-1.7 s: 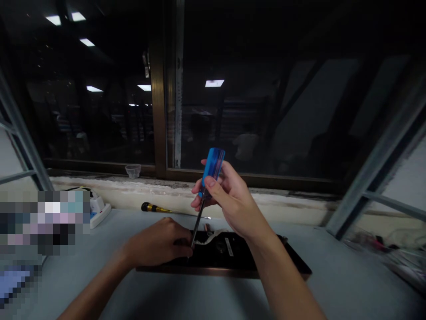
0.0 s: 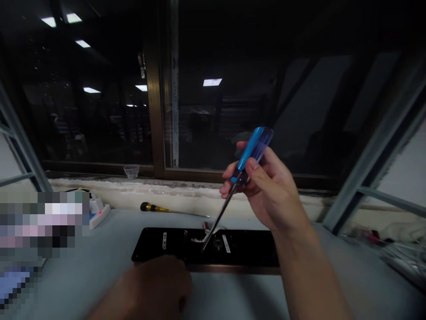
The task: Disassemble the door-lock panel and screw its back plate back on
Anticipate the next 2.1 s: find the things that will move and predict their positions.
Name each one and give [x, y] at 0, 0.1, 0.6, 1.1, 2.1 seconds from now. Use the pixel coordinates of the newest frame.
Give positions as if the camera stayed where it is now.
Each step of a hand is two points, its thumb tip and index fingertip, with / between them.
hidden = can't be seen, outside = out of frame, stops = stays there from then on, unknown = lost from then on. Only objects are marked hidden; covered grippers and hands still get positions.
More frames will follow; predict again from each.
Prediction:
blue-handled screwdriver: [241, 175] [240, 177] [233, 184] [224, 187] [224, 189]
left hand: [176, 301]/outside [180, 300]/outside [182, 292]/[189, 308] [210, 259]/[214, 260] [212, 259]/[217, 260]
right hand: [243, 159]/[238, 148] [244, 161]/[237, 149] [232, 170]/[226, 158] [223, 174]/[215, 163] [225, 177]/[211, 160]

